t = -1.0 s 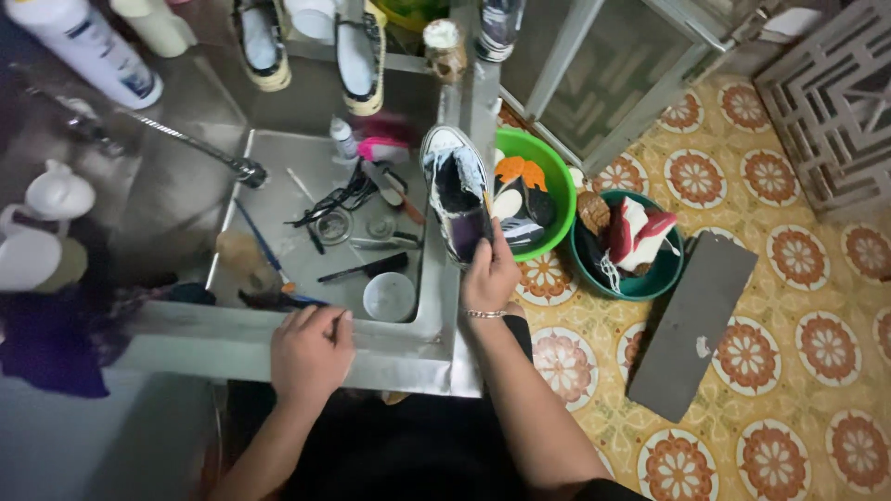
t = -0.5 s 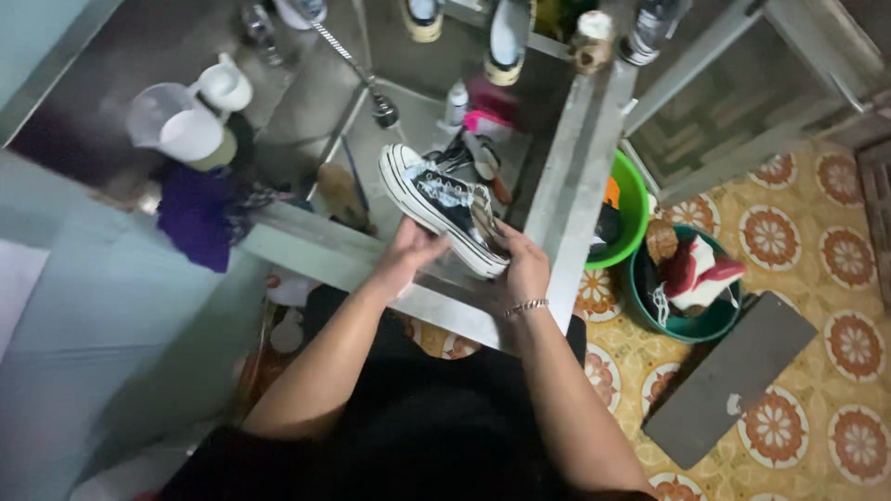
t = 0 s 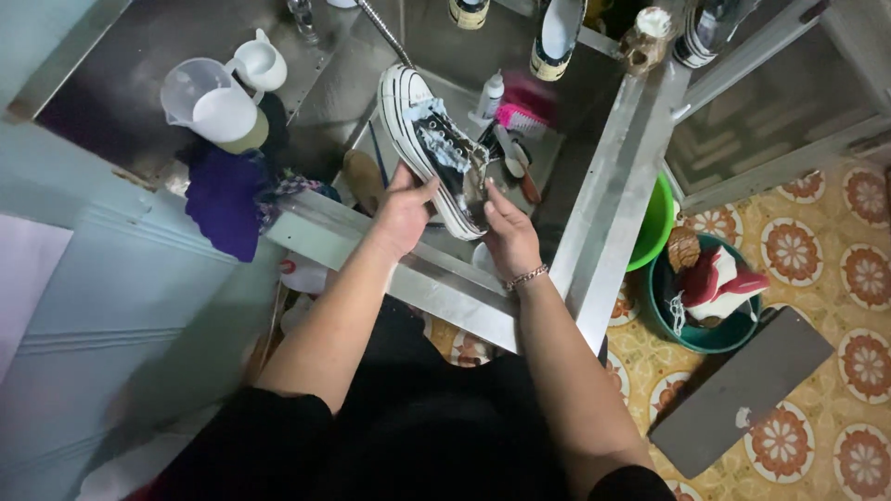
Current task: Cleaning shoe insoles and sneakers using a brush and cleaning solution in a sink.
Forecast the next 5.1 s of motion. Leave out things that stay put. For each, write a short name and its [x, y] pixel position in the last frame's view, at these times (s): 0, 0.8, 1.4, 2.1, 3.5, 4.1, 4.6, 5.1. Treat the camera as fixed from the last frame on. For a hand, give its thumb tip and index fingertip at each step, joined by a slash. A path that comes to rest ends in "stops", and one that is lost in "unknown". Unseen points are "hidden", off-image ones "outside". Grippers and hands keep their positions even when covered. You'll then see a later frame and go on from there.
black canvas sneaker with white sole and frayed blue trim: [436, 150] [466, 111] [452, 111] [459, 116] [480, 161] [487, 171] [485, 154] [476, 118]
shoe brush with white head and orange handle: [522, 177] [522, 177] [502, 183] [506, 232] hidden [508, 241] [515, 229] [523, 214]
left hand: [436, 181]/[431, 148] [461, 154]/[437, 88] [440, 142]/[426, 104] [425, 110]/[471, 110] [467, 149]/[488, 160] [470, 149]/[497, 170] [456, 140]/[486, 151] [444, 121]/[490, 124]
right hand: [491, 204]/[482, 182] [482, 198]/[482, 193] [491, 202]/[509, 184] [507, 224]/[518, 223] [476, 185]/[486, 186] [552, 122]/[558, 120] [502, 259]/[516, 253] [499, 267]/[502, 263]

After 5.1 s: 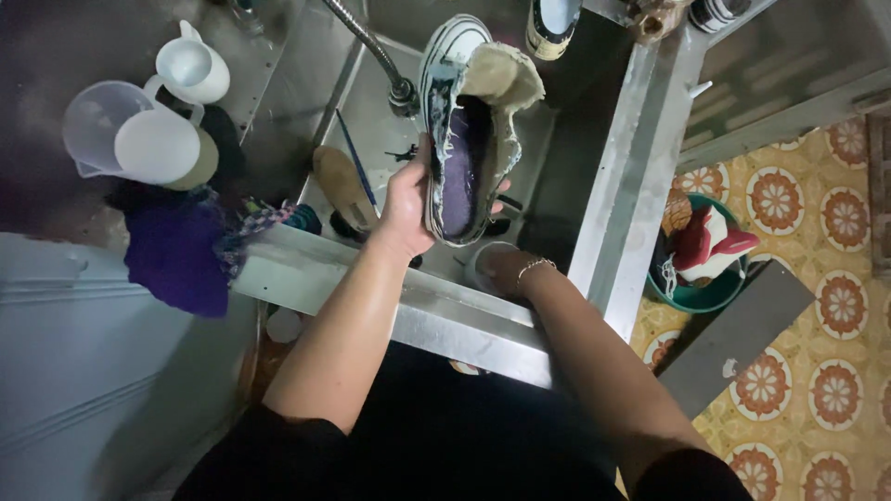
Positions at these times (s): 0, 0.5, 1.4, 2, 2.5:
black canvas sneaker with white sole and frayed blue trim: [465, 132] [479, 155] [499, 176] [517, 189] [490, 159]
shoe brush with white head and orange handle: [530, 256] [547, 247] [513, 248] [510, 258] [506, 268]
left hand: [425, 138]/[482, 138] [448, 151]/[483, 150] [483, 175]/[504, 180] [483, 181]/[508, 180] [449, 180]/[481, 171]
right hand: [491, 277]/[493, 269] [546, 273]/[549, 241] [520, 253]/[530, 242] [526, 239]/[536, 223] [503, 271]/[508, 258]

